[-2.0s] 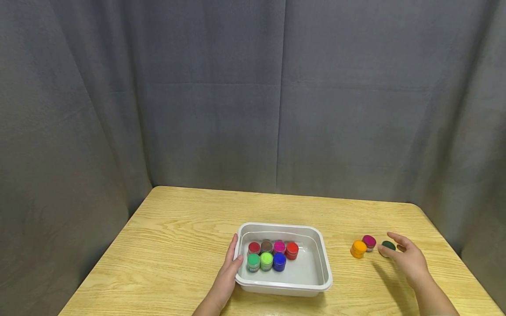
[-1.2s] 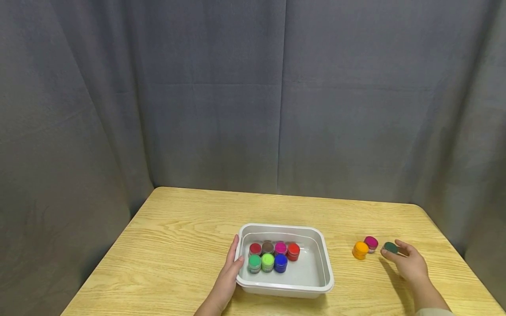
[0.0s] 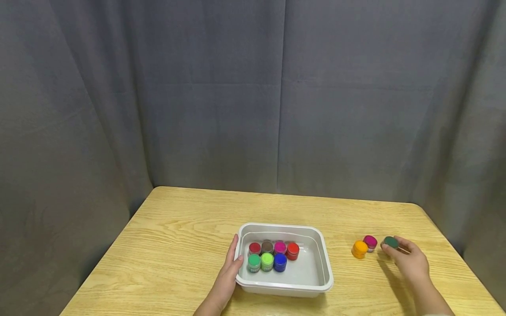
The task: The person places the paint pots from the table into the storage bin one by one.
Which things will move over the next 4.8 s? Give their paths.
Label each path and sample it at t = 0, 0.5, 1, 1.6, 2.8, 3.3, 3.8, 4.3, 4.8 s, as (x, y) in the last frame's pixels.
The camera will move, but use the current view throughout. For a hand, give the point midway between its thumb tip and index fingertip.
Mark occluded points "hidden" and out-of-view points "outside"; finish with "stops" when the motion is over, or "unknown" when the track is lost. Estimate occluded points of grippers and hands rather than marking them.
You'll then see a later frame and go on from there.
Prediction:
dark green paint pot: (390, 244) (379, 237) (354, 234) (321, 237) (293, 253) (293, 258) (292, 261) stops
right hand: (383, 234) (372, 229) (346, 226) (315, 229) (289, 248) (289, 252) (289, 256) (288, 255) (294, 244)

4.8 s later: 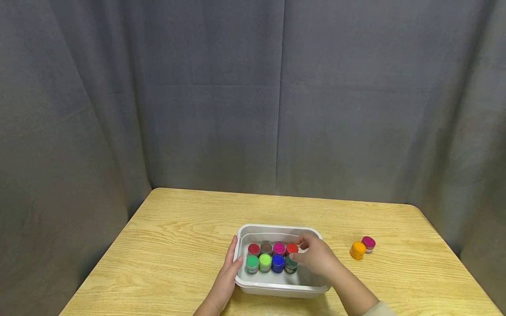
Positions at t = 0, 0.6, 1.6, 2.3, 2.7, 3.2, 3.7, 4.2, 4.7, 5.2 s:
orange paint pot: (357, 251) (357, 251) (357, 251) (357, 251) (356, 250) (355, 250) (352, 240) (333, 234) (306, 239) (286, 251)
right hand: (292, 245) (318, 227) (349, 235) (351, 240) (349, 240) (349, 240) (343, 233) (326, 226) (300, 231) (281, 244)

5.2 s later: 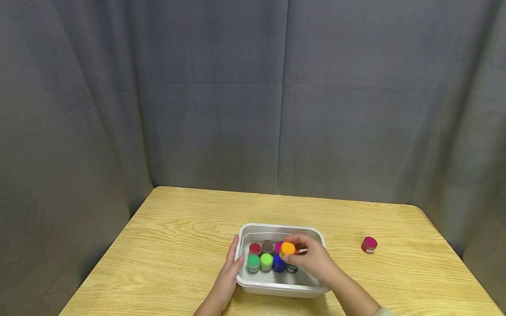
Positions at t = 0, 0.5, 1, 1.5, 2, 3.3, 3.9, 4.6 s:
orange paint pot: (288, 251) (275, 263) (266, 266) (262, 268) (264, 275) stops
right hand: (282, 244) (271, 257) (262, 261) (257, 263) (258, 264) (285, 239) (322, 223) (354, 222)

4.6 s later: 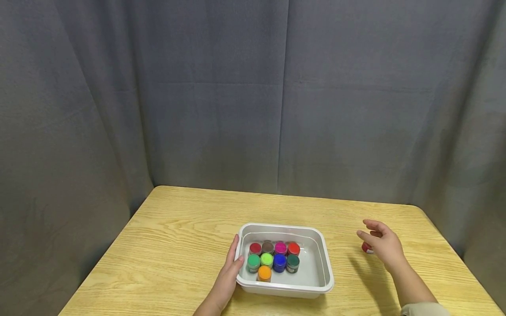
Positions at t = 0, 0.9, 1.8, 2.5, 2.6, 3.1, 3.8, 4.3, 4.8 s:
magenta paint pot: (368, 246) (368, 246) (367, 243) (357, 233) (355, 233) (342, 230) (316, 234) (298, 243) (285, 257)
right hand: (355, 223) (364, 232) (362, 233) (351, 226) (349, 226) (336, 222) (310, 228) (293, 236) (280, 250)

